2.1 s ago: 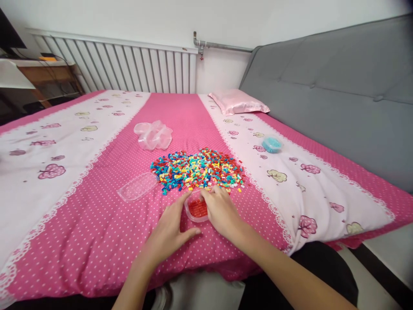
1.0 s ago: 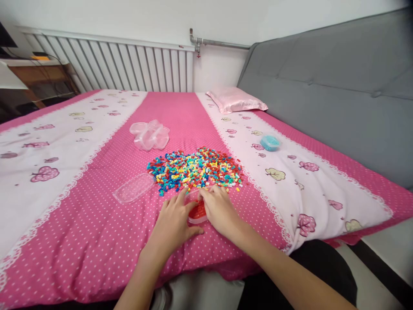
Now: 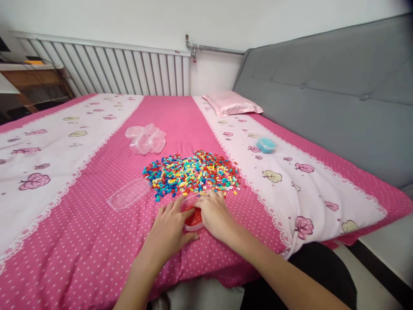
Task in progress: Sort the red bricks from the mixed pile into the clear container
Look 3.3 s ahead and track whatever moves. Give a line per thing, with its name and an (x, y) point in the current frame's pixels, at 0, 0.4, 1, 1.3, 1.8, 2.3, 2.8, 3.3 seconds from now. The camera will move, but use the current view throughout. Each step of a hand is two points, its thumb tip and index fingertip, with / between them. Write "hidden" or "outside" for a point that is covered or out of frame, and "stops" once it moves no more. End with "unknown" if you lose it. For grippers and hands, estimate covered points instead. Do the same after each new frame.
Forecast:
left hand: (195, 235)/(197, 213) (195, 235)/(197, 213) (195, 230)/(196, 210) (193, 228)/(193, 206) (155, 203)/(155, 197) (175, 193)/(178, 193) (191, 192)/(189, 194) (183, 187)/(185, 187)
right hand: (200, 208)/(194, 213) (201, 209)/(194, 213) (206, 203)/(195, 205) (205, 205)/(195, 210) (216, 203)/(198, 201) (237, 198)/(225, 194) (235, 200)/(222, 196) (234, 199)/(221, 196)

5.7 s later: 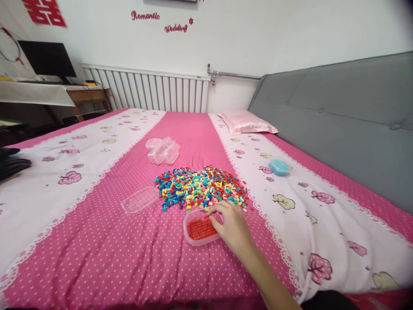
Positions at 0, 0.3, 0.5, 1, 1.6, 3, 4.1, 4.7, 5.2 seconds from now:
right hand: (215, 216)/(207, 216) (209, 211)/(206, 218) (208, 208)/(206, 214) (207, 207)/(205, 212) (206, 208)/(204, 212) (210, 208)/(208, 215) (211, 208)/(208, 216) (221, 217)/(217, 223) (219, 218)/(215, 223)

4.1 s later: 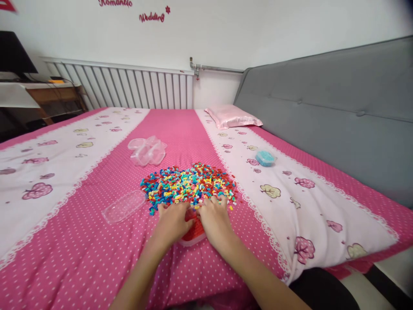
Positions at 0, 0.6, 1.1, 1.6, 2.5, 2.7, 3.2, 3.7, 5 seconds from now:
left hand: (189, 220)/(189, 216) (193, 226)/(192, 211) (193, 227)/(193, 212) (145, 218)/(144, 213) unknown
right hand: (200, 208)/(199, 216) (210, 216)/(207, 222) (209, 217)/(205, 223) (230, 202)/(220, 207) (220, 220)/(208, 216) (219, 220)/(209, 214) (231, 212)/(222, 207) (230, 214)/(219, 209) (226, 215)/(217, 212)

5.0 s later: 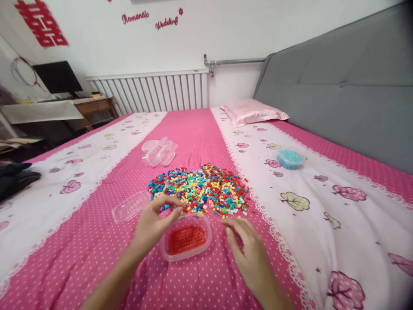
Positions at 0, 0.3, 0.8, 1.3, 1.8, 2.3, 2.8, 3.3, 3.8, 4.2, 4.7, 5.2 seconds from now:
left hand: (181, 204)/(181, 207) (182, 226)/(184, 225) (178, 230)/(183, 229) (179, 227)/(183, 226) (182, 232)/(186, 230) (183, 234)/(188, 232) (181, 234)/(185, 234) (187, 215)/(189, 215) (191, 187)/(191, 194) (193, 197)/(197, 203) (191, 218)/(195, 216) (190, 221)/(189, 221)
right hand: (229, 229)/(219, 223) (194, 230)/(189, 225) (191, 229)/(187, 235) (205, 230)/(193, 215) (211, 232)/(199, 213) (211, 230)/(198, 213) (213, 232)/(195, 217) (189, 218)/(186, 216) (202, 216)/(195, 220) (205, 215)/(200, 221) (202, 215)/(200, 226) (207, 219)/(201, 226)

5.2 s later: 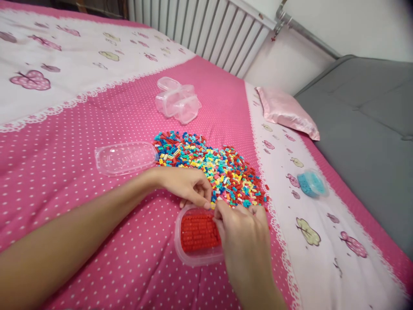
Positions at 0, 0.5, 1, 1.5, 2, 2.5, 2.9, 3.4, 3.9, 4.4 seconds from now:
right hand: (223, 215)/(215, 220) (223, 213)/(216, 217) (232, 219)/(219, 220) (232, 222)/(218, 221) (229, 227)/(212, 222) (229, 226)/(213, 220) (227, 228)/(210, 222) (232, 231)/(218, 230) (229, 230)/(213, 227) (230, 230)/(214, 230)

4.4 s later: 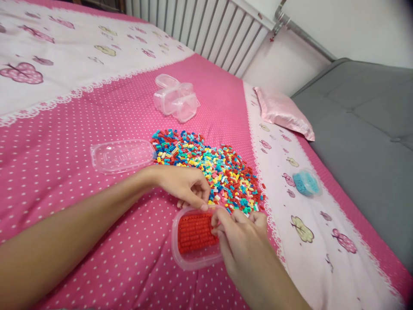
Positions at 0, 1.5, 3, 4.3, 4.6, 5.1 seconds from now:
left hand: (211, 221)/(200, 213) (211, 221)/(201, 213) (208, 224)/(193, 212) (208, 218)/(196, 216) (208, 220)/(195, 216) (215, 210)/(208, 206)
right hand: (227, 228)/(211, 227) (229, 230)/(214, 230) (221, 219)/(217, 224) (225, 216)/(220, 223) (228, 219)/(221, 225) (260, 232)/(259, 242)

